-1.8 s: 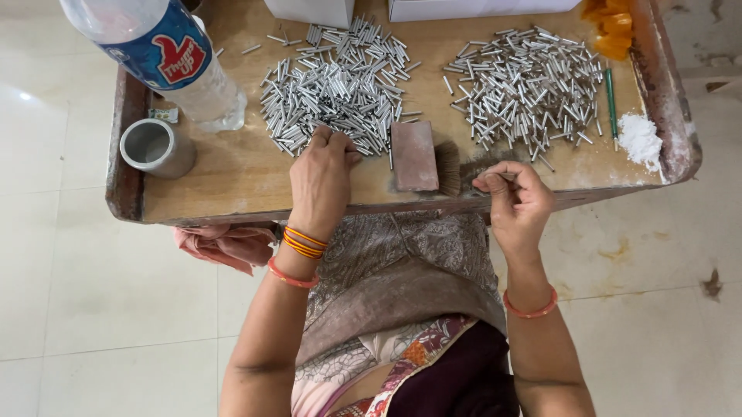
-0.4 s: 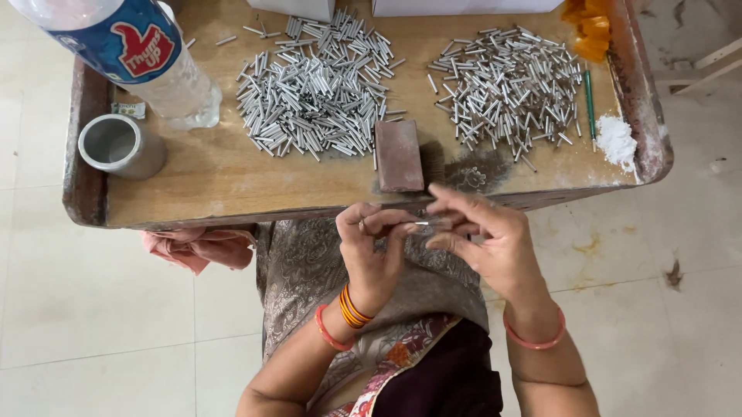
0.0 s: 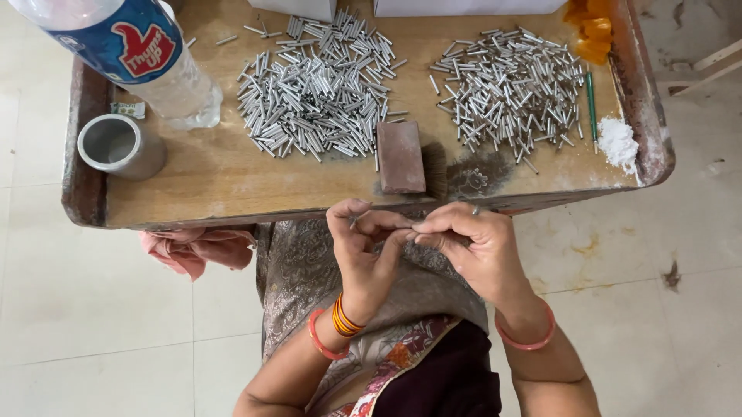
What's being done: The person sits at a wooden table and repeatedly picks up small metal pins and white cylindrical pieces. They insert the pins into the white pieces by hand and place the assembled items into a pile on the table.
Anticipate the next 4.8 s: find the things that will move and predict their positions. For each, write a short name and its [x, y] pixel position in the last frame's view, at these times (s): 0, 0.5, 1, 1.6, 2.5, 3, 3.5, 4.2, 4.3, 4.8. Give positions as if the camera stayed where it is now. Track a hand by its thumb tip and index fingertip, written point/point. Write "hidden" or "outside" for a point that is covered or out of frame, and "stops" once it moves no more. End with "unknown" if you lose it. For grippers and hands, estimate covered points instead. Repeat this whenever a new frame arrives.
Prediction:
left hand: [405, 229]/[366, 207] [407, 233]/[364, 210] [410, 225]/[380, 203] [432, 191]/[424, 144] [436, 174]/[431, 163] [434, 206]/[425, 162] [445, 227]/[422, 181] [344, 165]/[348, 154] [349, 159]/[347, 150] [420, 225]/[422, 213]
right hand: [423, 238]/[422, 226] [427, 241]/[425, 231] [440, 228]/[432, 216] [492, 156]/[480, 111] [449, 176]/[455, 166] [472, 198]/[479, 178] [453, 238]/[455, 231] [481, 181]/[481, 180] [478, 179]/[476, 179] [453, 223]/[452, 219]

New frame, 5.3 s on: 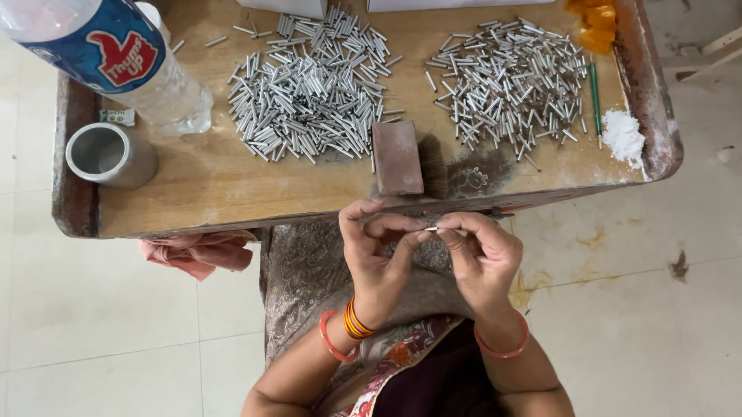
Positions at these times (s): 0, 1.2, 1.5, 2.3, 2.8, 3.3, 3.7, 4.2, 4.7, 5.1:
small silver metal tube: [430, 229] [421, 241] [417, 243] hidden hidden hidden hidden hidden hidden hidden
left hand: [421, 232]/[379, 205] [408, 240]/[369, 217] [406, 240]/[365, 222] [434, 209]/[406, 167] [423, 194]/[425, 152] [435, 186]/[435, 168] [434, 190]/[430, 177] [420, 225]/[414, 206] [440, 232]/[416, 191] [420, 247]/[410, 211]
right hand: [442, 230]/[446, 223] [433, 249]/[431, 226] [432, 248]/[428, 241] [480, 170]/[500, 141] [476, 175]/[473, 145] [444, 192]/[443, 172] [471, 186]/[476, 180] [467, 201]/[474, 192] [447, 245]/[455, 240] [436, 247]/[438, 243]

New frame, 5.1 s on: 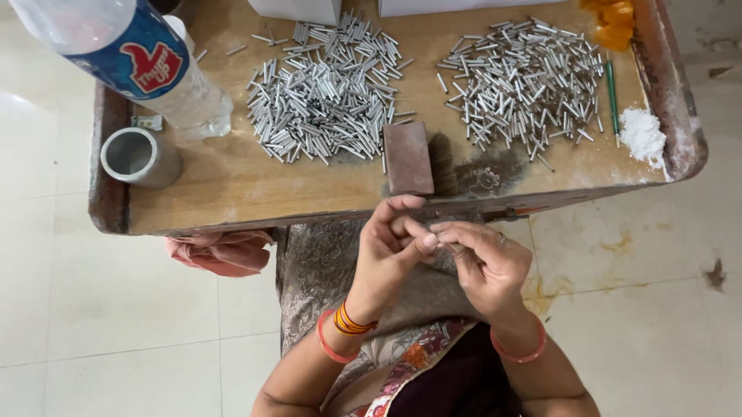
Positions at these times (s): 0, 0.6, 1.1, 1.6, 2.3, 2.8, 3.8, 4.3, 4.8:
small silver metal tube: hidden hidden hidden hidden [439, 222] [432, 219] [421, 218] [418, 223] hidden
left hand: [431, 236]/[420, 202] [366, 164]/[362, 159] [356, 170]/[364, 151] [359, 177]/[367, 167] [430, 227]/[419, 199] [426, 222]/[385, 196] [412, 222]/[370, 197] [410, 221]/[368, 197] [406, 214]/[377, 191]
right hand: [446, 236]/[447, 231] [486, 183]/[483, 181] [483, 189]/[484, 186] [481, 190]/[483, 189] [457, 223]/[454, 219] [444, 217]/[448, 213] [424, 226]/[424, 216] [423, 232]/[423, 220] [417, 229]/[417, 201]

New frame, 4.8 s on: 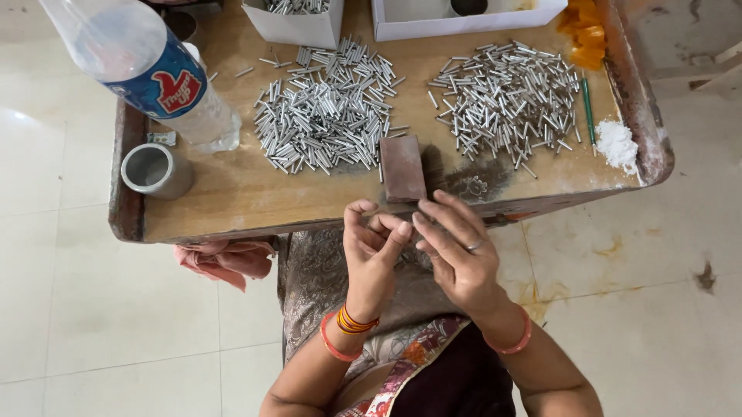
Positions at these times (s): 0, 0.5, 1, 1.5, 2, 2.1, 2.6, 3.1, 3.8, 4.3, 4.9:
small silver metal tube: hidden hidden hidden hidden hidden hidden hidden hidden [403, 196] [433, 226] [423, 226]
left hand: [405, 227]/[377, 205] [439, 195]/[431, 145] [428, 185]/[431, 158] [435, 189]/[431, 177] [439, 203]/[426, 162] [434, 218]/[422, 187] [443, 221]/[421, 185] [403, 219]/[394, 203] [392, 201]/[393, 193] [426, 231]/[391, 196] [412, 227]/[378, 211]
right hand: [416, 240]/[415, 214] [490, 165]/[479, 130] [445, 185]/[440, 171] [443, 188]/[443, 177] [467, 203]/[470, 177] [466, 199]/[472, 182] [449, 229]/[451, 225] [450, 218]/[448, 214] [463, 204]/[463, 201] [450, 224]/[449, 222] [430, 236]/[427, 206]

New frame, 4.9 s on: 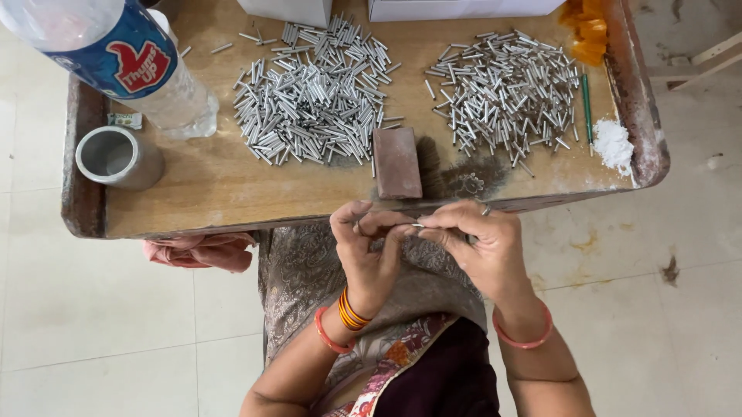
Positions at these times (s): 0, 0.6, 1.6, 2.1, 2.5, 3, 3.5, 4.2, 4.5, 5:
small silver metal tube: hidden hidden hidden hidden hidden hidden hidden hidden [385, 196] [429, 227]
left hand: [403, 225]/[369, 208] [408, 232]/[367, 203] [425, 172]/[426, 147] [433, 173]/[429, 160] [434, 188]/[427, 147] [433, 226]/[423, 196] [425, 233]/[407, 199] [327, 162]/[322, 158] [374, 203]/[375, 198] [422, 232]/[385, 196]
right hand: [424, 236]/[423, 205] [423, 241]/[426, 228] [445, 165]/[444, 150] [442, 174]/[447, 164] [473, 186]/[476, 173] [463, 214]/[471, 210] [432, 251]/[440, 234] [471, 182]/[472, 180] [459, 208]/[460, 205] [444, 226]/[445, 221]

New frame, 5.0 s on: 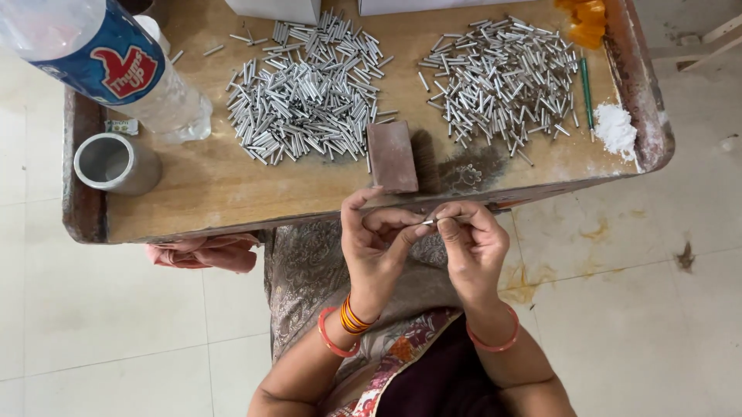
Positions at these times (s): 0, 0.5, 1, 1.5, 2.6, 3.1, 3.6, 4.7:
small silver metal tube: [427, 222] [423, 220] [412, 225] [411, 230] hidden hidden hidden hidden
left hand: [420, 227]/[381, 192] [407, 221]/[371, 204] [406, 227]/[362, 201] [403, 231]/[360, 204] [380, 212]/[356, 203] [414, 183]/[413, 134] [432, 169]/[433, 93] [428, 164]/[424, 151]
right hand: [442, 221]/[443, 216] [431, 226]/[432, 209] [423, 234]/[422, 224] [420, 235]/[418, 222] [431, 188]/[418, 127] [430, 178]/[427, 138] [474, 126]/[455, 90] [438, 168]/[441, 150]

